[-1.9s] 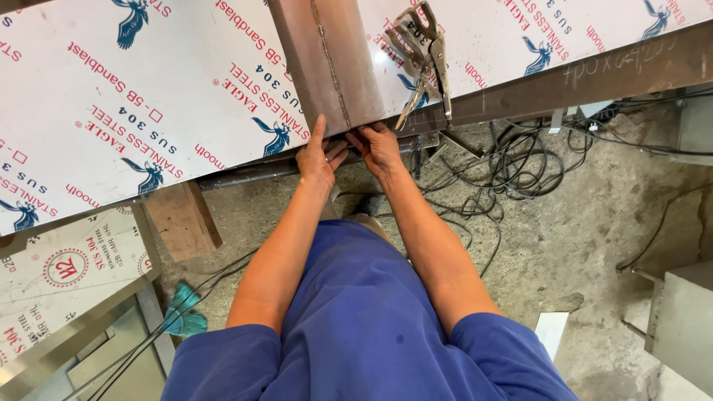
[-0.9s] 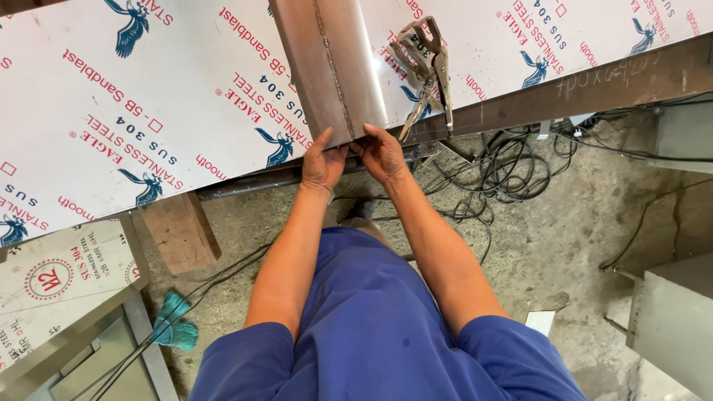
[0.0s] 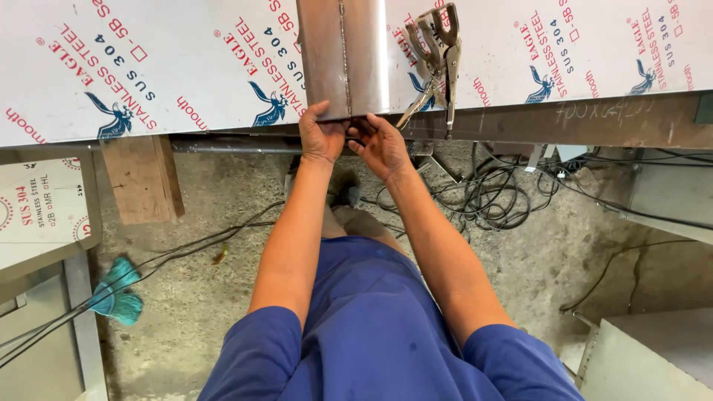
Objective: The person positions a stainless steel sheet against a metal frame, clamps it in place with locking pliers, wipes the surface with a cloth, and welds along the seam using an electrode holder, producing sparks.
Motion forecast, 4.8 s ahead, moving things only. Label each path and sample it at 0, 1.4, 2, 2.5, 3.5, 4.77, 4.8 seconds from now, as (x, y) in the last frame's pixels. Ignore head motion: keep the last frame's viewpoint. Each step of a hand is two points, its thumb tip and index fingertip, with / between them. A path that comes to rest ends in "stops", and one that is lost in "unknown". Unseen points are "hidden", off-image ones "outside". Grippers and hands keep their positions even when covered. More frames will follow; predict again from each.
locking pliers with U-shaped jaws: (439, 69) (378, 163) (374, 156) (366, 146) stops
right hand: (374, 117)/(365, 115) (383, 183)/(378, 186) (380, 171)/(375, 177) (369, 164)/(363, 166) (366, 170)/(360, 163) stops

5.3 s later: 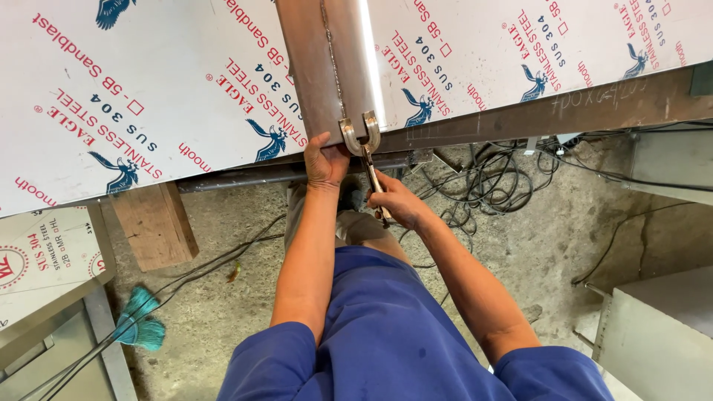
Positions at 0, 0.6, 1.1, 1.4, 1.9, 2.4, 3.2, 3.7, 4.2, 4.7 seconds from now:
left hand: (325, 135)/(327, 111) (328, 126)/(332, 110) (349, 144)/(354, 150) (382, 164)/(379, 177) (340, 162)/(346, 162) (300, 128)/(324, 114) (296, 114)/(320, 100) (295, 112)/(319, 99) (295, 114)/(320, 101) (300, 116)/(323, 104)
right hand: (369, 201)/(361, 176) (371, 198)/(361, 179) (371, 195)/(361, 174) (371, 195)/(366, 188) (372, 209)/(367, 169) (369, 209)/(367, 160) (371, 207)/(373, 162) (368, 205)/(372, 160) stops

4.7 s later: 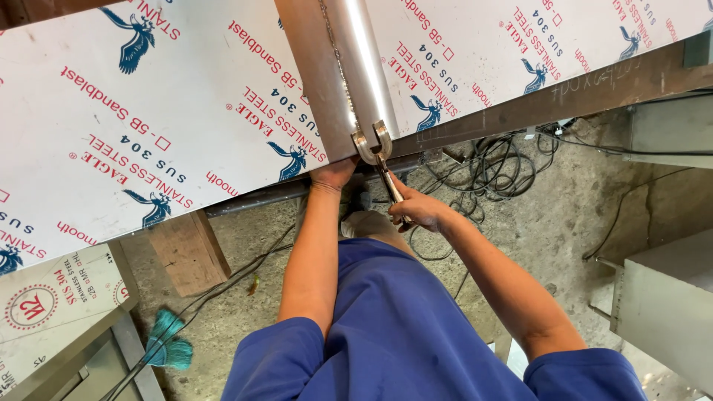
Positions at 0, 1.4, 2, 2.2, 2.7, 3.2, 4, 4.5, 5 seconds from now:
right hand: (391, 214)/(387, 167) (393, 210)/(384, 165) (383, 206)/(380, 164) (385, 206)/(383, 200) (385, 209)/(387, 208) (385, 211)/(383, 205) (382, 193)/(386, 186) (384, 192)/(390, 194) (384, 192)/(393, 199)

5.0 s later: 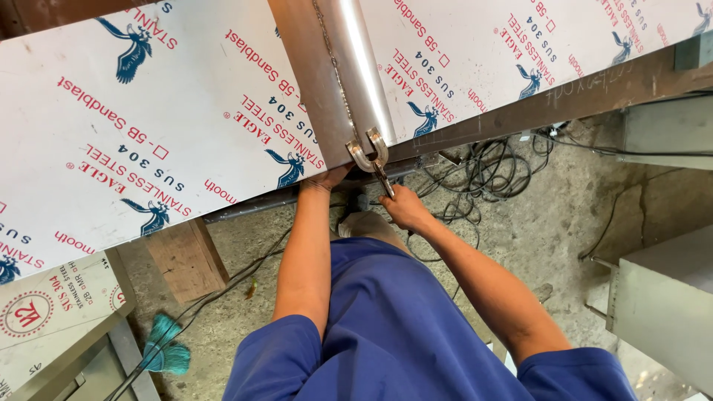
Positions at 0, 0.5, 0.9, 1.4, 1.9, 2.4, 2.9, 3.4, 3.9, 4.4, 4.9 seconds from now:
left hand: (313, 130)/(339, 121) (336, 185)/(351, 179) (375, 160)/(360, 125) (366, 118)/(351, 67) (373, 106)/(387, 78) (377, 96)/(383, 59) (375, 77)/(357, 36) (392, 155)/(359, 124) (380, 142)/(348, 111) (351, 55)/(322, 17) outside
right hand: (380, 197)/(390, 203) (381, 195)/(388, 207) (433, 201)/(422, 208) (442, 231)/(438, 235) (427, 243)/(423, 245) (423, 236)/(419, 238) (420, 245)/(417, 248) (451, 248)/(448, 249) (459, 253)/(454, 257) (466, 258)/(461, 261) (469, 263)/(466, 271)

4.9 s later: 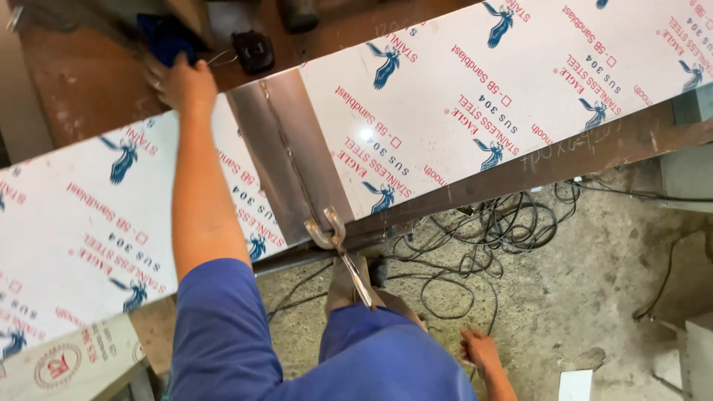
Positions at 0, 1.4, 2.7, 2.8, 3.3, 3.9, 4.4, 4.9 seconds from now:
dark blue cloth: (169, 42) (409, 188) (322, 166) (320, 160) (323, 177) (299, 98) (263, 151) (249, 139)
left hand: (200, 61)/(187, 55) (433, 277)/(449, 287) (295, 173)/(287, 153) (295, 163)/(289, 138) (291, 155)/(287, 129) (234, 87)/(223, 58) (270, 177)/(244, 149) (287, 170)/(266, 133)
right hand: (462, 328)/(461, 337) (479, 281)/(484, 269) (311, 202)/(310, 174) (314, 198)/(313, 170) (315, 182)/(327, 163) (296, 136)/(295, 114) (275, 232)/(265, 204) (411, 259)/(418, 250)

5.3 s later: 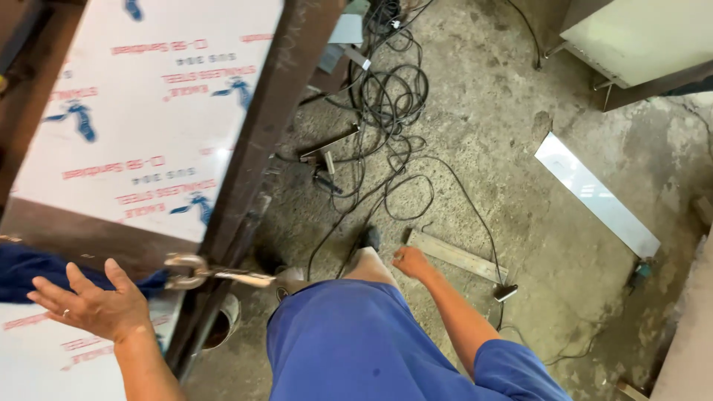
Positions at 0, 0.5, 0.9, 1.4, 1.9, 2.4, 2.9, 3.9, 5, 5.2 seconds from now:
black extension cord with beige socket: (388, 102) (388, 102) (388, 102) (388, 102) (388, 102) (388, 102) (377, 112) (400, 115) (418, 62) (420, 63)
left hand: (118, 273)/(75, 271) (331, 174)/(322, 185) (416, 133)/(409, 136) (444, 83)/(436, 91) (508, 72)/(504, 81) (468, 68)/(465, 74) (427, 87)/(424, 92) (415, 124)/(416, 124) (448, 55)/(457, 54) (454, 56)/(457, 62)
right hand: (392, 261)/(395, 256) (469, 194)/(464, 194) (494, 86)/(493, 100) (502, 9)/(498, 13) outside (427, 59)/(425, 59) (366, 115)/(356, 115) (410, 117)/(407, 115) (422, 45)/(416, 60) (427, 51)/(425, 53)

